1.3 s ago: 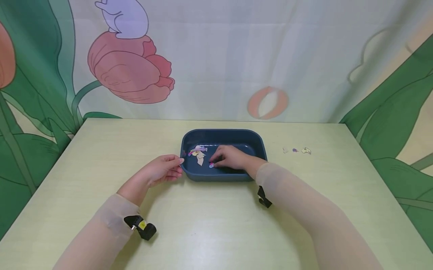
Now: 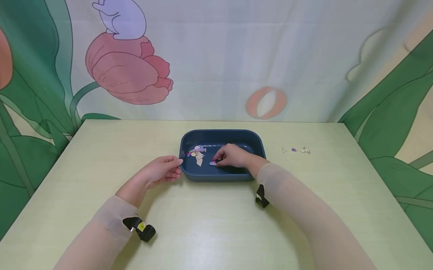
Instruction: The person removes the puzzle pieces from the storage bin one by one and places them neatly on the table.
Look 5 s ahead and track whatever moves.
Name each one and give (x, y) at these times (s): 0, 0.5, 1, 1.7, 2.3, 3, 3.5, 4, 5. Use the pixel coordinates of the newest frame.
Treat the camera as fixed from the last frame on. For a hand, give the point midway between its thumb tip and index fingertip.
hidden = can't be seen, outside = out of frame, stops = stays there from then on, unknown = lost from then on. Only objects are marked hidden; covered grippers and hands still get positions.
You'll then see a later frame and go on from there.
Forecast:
small pink and blue puzzle piece: (214, 163) (221, 153) (228, 156) (242, 149) (258, 148) (270, 146) (285, 144) (299, 146) (315, 149)
right hand: (215, 161) (222, 154) (229, 155) (242, 150) (257, 149) (267, 148) (282, 145) (294, 145) (308, 150)

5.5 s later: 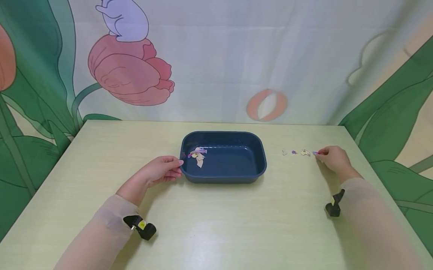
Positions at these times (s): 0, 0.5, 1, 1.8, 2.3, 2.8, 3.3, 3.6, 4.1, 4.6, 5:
right hand: (309, 154) (300, 143) (271, 136) (226, 144) (213, 144) (204, 156) (204, 161) (205, 158) (206, 160) (206, 162) (206, 157)

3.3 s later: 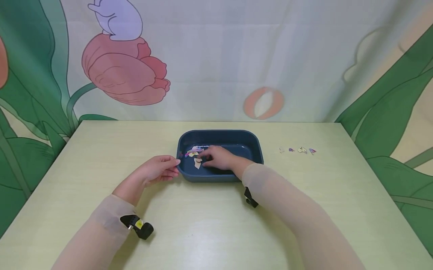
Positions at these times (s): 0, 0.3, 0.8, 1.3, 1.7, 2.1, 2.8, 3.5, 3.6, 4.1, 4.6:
small green puzzle piece: (198, 159) (201, 159) (202, 161) (202, 162) (203, 156) (209, 154) (236, 153) (255, 150) (257, 149) (268, 147) (282, 149)
right hand: (201, 160) (203, 157) (204, 159) (203, 161) (204, 156) (210, 153) (235, 153) (251, 150) (254, 149) (263, 147) (277, 147)

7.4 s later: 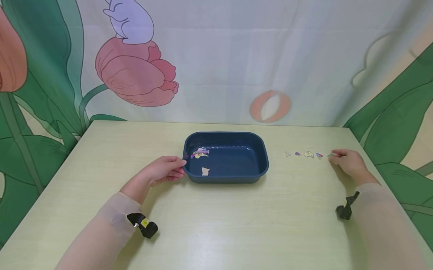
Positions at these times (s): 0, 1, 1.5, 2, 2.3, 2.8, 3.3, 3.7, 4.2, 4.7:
right hand: (321, 152) (266, 136) (239, 143) (214, 151) (209, 154) (207, 167) (205, 169) (205, 170) (207, 164) (209, 158)

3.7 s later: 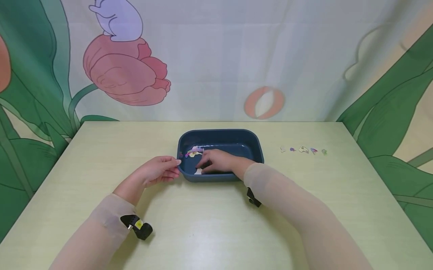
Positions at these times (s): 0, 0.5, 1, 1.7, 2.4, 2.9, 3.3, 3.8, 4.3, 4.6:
larger pink-purple puzzle piece with beige back: (198, 171) (196, 163) (202, 162) (202, 163) (201, 163) (200, 158) (214, 158) (233, 154) (243, 154) (247, 153)
right hand: (200, 169) (202, 162) (205, 157) (205, 162) (205, 162) (206, 158) (217, 157) (236, 154) (246, 154) (249, 154)

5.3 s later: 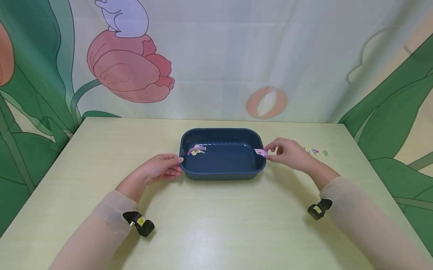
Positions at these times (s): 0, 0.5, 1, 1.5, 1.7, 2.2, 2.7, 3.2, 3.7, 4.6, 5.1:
larger pink-purple puzzle piece with beige back: (261, 152) (275, 152) (282, 154) (285, 157) stops
right hand: (262, 154) (274, 153) (280, 155) (282, 158) (283, 158) (282, 160) (282, 160) (281, 147) (253, 140) (208, 144) (208, 153)

